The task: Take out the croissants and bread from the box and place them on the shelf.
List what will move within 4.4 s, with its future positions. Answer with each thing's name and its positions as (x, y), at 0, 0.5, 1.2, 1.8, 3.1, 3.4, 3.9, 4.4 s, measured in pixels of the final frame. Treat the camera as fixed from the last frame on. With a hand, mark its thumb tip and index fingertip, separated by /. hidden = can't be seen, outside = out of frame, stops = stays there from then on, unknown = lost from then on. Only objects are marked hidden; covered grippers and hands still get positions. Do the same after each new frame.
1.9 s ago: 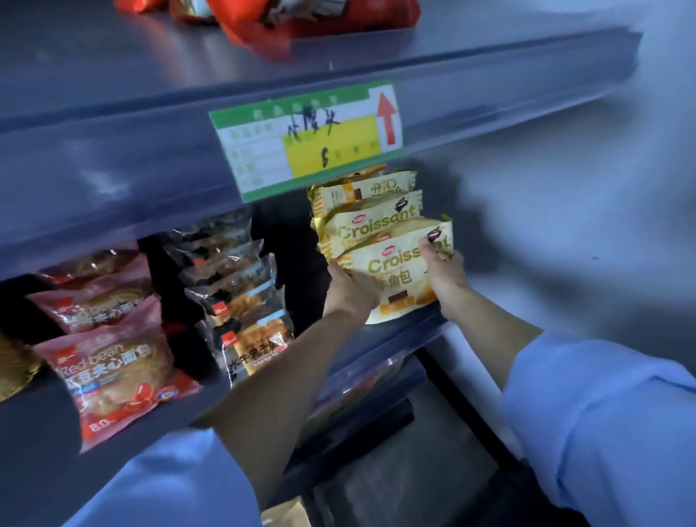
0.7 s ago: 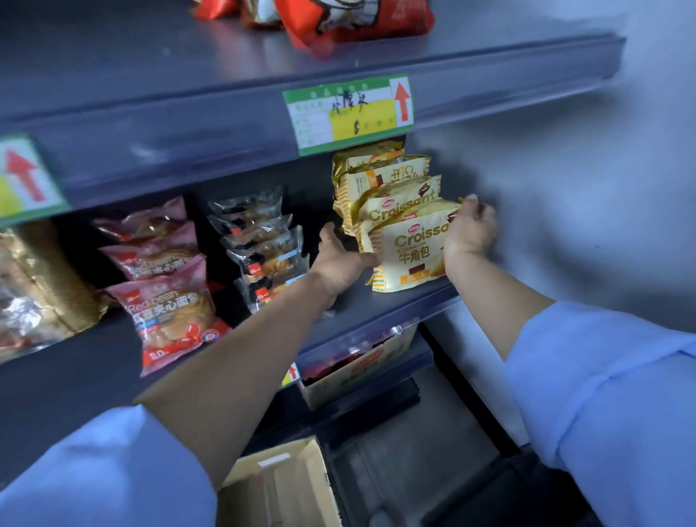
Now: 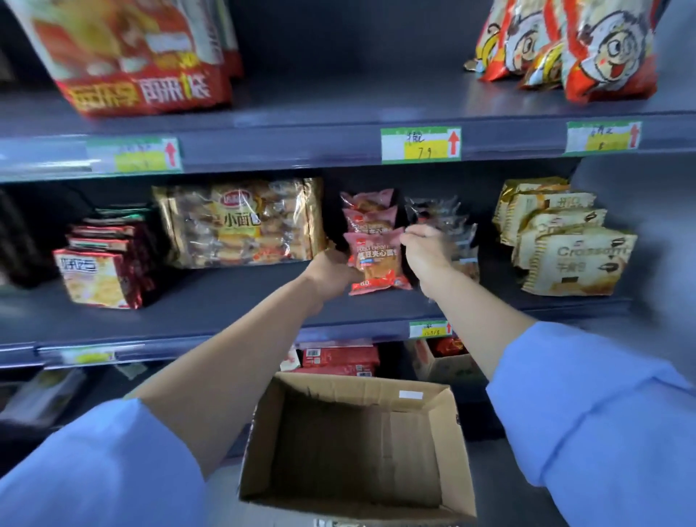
large gold bag of mini bread: (241, 223) (241, 223) (251, 226) (257, 238) (240, 223) stops
clear-wrapped bread packet: (465, 266) (465, 266) (465, 266) (465, 266) (465, 266) (445, 275) (454, 275) (463, 268)
left hand: (363, 276)/(354, 267) (304, 279)/(287, 268) (227, 243)/(218, 236) (202, 233)/(198, 226) (378, 265)/(370, 259) (401, 264)/(410, 260) (449, 273)/(424, 247) (447, 267)/(434, 247)
right hand: (403, 235)/(400, 228) (334, 235)/(332, 237) (288, 210)/(310, 212) (283, 208)/(297, 222) (392, 260)/(409, 246) (448, 241)/(450, 231) (461, 283)/(478, 254) (473, 278)/(486, 245)

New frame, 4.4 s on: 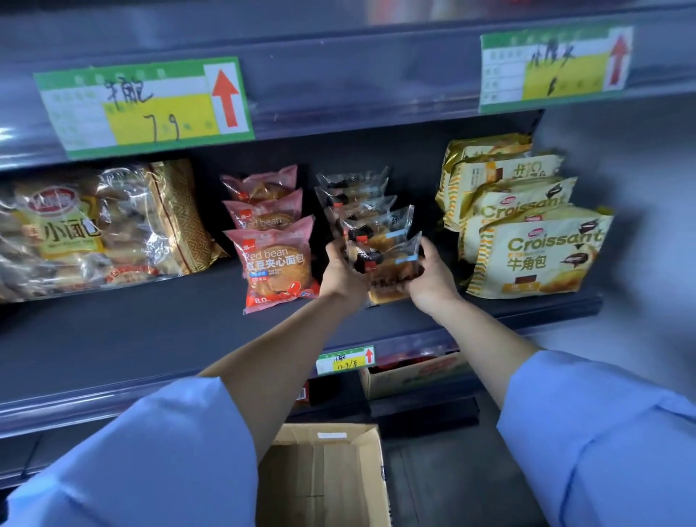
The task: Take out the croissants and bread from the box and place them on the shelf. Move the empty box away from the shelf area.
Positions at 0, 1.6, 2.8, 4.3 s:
empty cardboard box: (321, 480) (321, 480) (265, 465) (117, 493)
left hand: (362, 276)/(346, 248) (252, 455)/(256, 443) outside outside
right hand: (401, 285)/(420, 236) (354, 417)/(368, 384) outside outside

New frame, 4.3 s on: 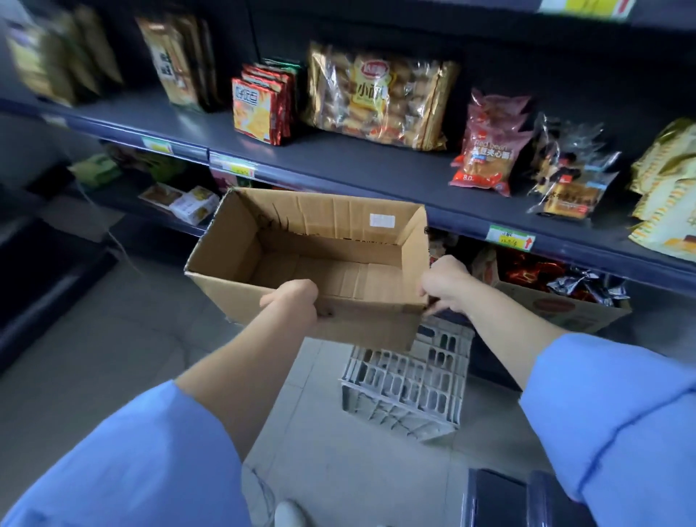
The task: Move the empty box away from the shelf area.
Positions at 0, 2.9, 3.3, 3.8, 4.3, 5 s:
right hand: (424, 292)/(419, 285) outside unknown

